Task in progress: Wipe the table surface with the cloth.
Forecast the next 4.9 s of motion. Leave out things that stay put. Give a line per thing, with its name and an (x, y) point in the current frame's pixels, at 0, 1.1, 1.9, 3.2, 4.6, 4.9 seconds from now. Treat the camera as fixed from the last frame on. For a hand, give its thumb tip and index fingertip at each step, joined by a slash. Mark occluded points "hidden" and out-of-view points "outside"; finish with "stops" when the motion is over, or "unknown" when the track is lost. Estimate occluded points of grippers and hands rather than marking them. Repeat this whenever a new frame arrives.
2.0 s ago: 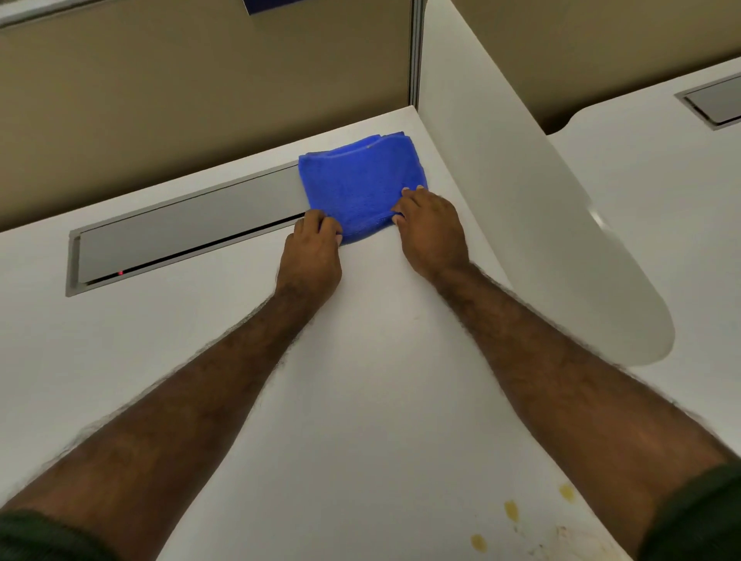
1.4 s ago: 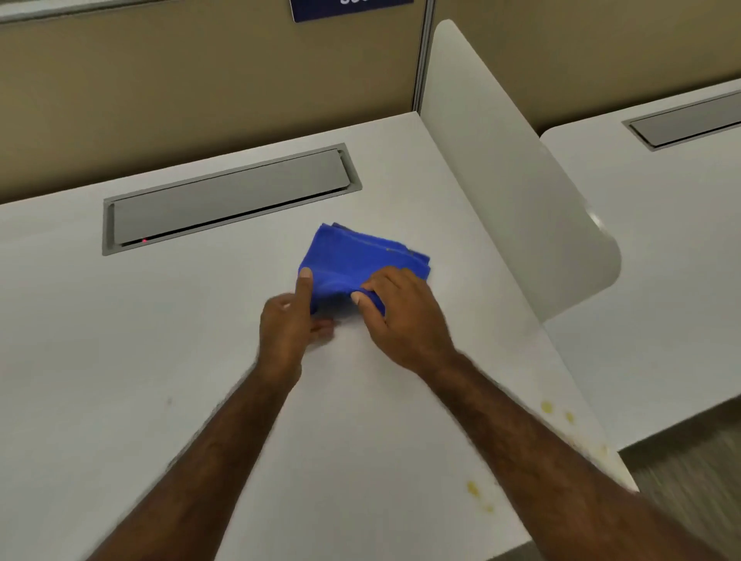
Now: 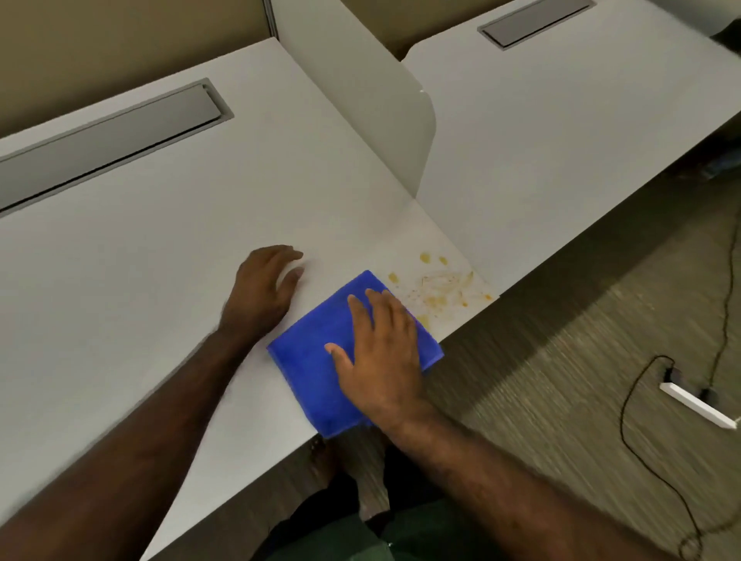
blue cloth: (345, 353) (355, 288) (329, 254) (339, 284) (395, 292) (406, 276)
left hand: (293, 273)/(292, 259) (269, 264)/(267, 239) (266, 264)/(254, 231) (257, 283)/(242, 258) (269, 279)/(243, 258) (269, 281)/(243, 259)
right hand: (324, 351)/(356, 300) (322, 299)/(350, 250) (313, 263)/(315, 226) (308, 287)/(314, 245) (353, 284)/(392, 244) (372, 271)/(412, 231)

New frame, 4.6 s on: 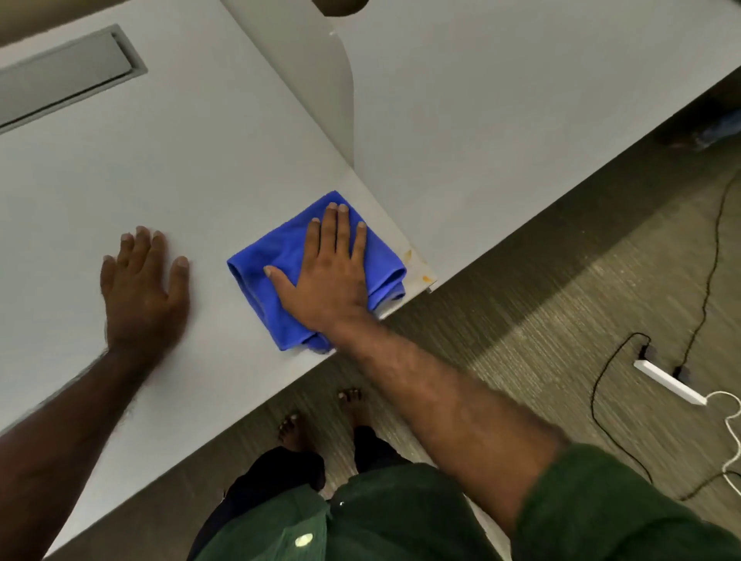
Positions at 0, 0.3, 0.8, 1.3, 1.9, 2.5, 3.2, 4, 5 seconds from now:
blue cloth: (316, 273) (327, 255) (360, 299) (350, 301) (342, 300) (311, 328) (247, 308) (118, 437) (366, 297)
left hand: (174, 260)/(148, 236) (175, 261)/(147, 237) (177, 262)/(149, 237) (177, 260)/(145, 236) (174, 260)/(145, 236) (176, 261)/(147, 237) (158, 339)/(116, 314) outside (280, 274)/(265, 248)
right hand: (271, 264)/(321, 219) (293, 249)/(343, 204) (330, 289)/(395, 254) (318, 288)/(376, 245) (304, 286)/(362, 245) (269, 337)/(288, 277) (215, 325)/(191, 282) (79, 519)/(28, 479) (338, 288)/(359, 244)

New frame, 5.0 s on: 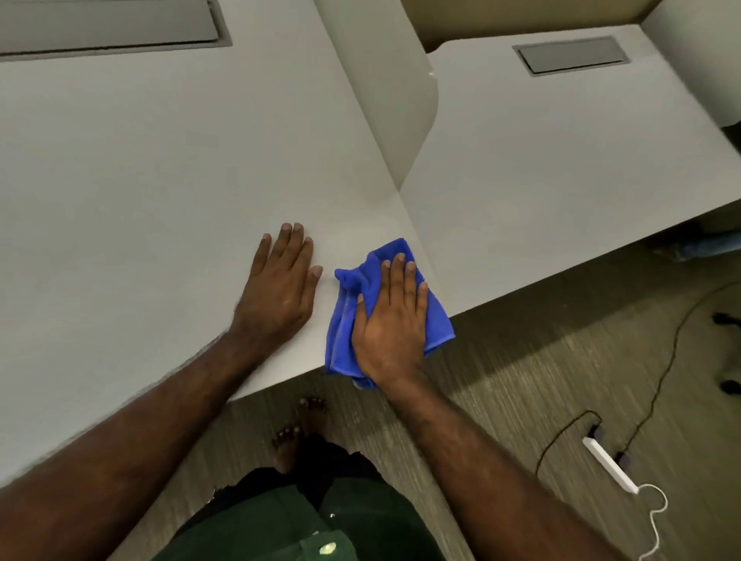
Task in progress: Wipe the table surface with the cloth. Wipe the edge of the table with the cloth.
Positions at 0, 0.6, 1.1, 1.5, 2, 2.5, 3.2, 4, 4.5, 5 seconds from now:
blue cloth: (386, 315) (365, 382) (398, 343) (437, 359) (476, 401) (522, 363) (516, 320) (469, 277) (440, 243) (404, 229)
left hand: (313, 271)/(303, 242) (390, 330)/(375, 300) (375, 323)/(415, 287) (414, 366)/(427, 332) (461, 415)/(460, 386) (530, 372)/(507, 351) (497, 292)/(483, 292) (367, 257)/(327, 244) stops
right hand: (362, 299)/(391, 263) (364, 370)/(382, 319) (402, 334)/(425, 263) (436, 351)/(425, 336) (490, 386)/(486, 376) (558, 349)/(516, 358) (520, 299)/(503, 312) (478, 273)/(451, 287) (446, 258)/(428, 241) (404, 234)/(403, 234)

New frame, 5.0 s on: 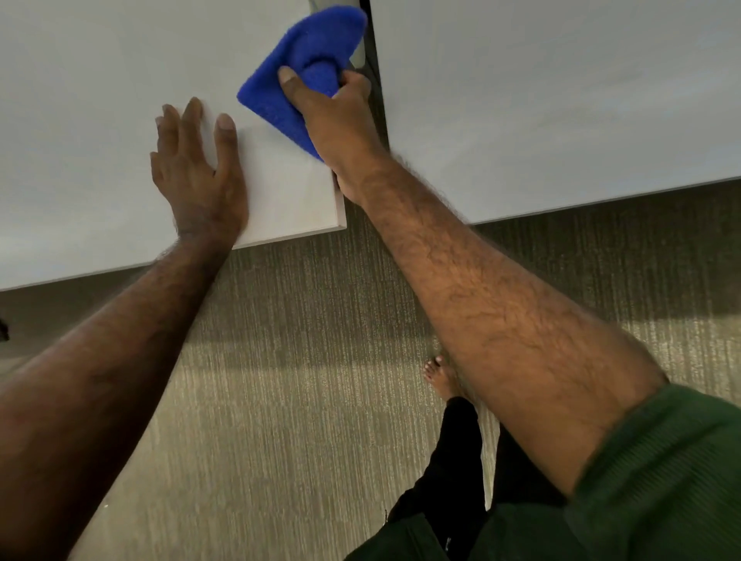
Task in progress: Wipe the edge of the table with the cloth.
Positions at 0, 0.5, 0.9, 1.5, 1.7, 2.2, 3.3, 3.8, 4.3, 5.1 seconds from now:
blue cloth: (306, 76) (333, 177) (292, 101) (283, 120) (280, 82) (328, 183) (313, 135) (316, 164) (321, 198) (442, 230)
left hand: (217, 123)/(190, 106) (221, 123)/(192, 105) (207, 128)/(193, 105) stops
right hand: (284, 84)/(324, 88) (308, 229)/(340, 170) (253, 138)/(273, 71) (274, 141)/(287, 86) (297, 104)/(315, 52) (308, 210)/(322, 179) (307, 137)/(332, 114) unknown

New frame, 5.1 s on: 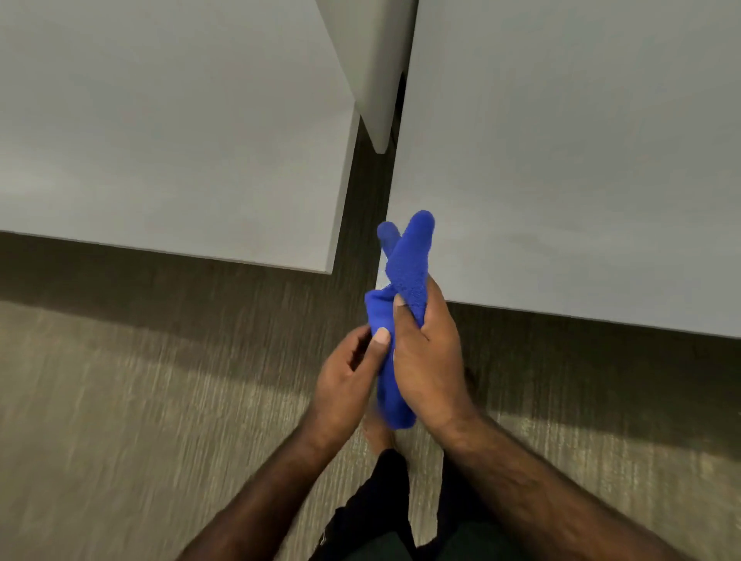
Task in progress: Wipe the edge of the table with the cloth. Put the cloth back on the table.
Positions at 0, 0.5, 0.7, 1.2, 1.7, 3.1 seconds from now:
blue cloth: (399, 301) (368, 309) (313, 327) (18, 368) (6, 187) outside
left hand: (389, 331)/(400, 331) (341, 324)/(350, 314) (275, 317)/(281, 292) (1, 281)/(10, 250) outside outside
right hand: (399, 295)/(401, 260) (367, 299)/(370, 284) (315, 299)/(368, 255) (126, 304)/(175, 285) (96, 189)/(130, 196) outside

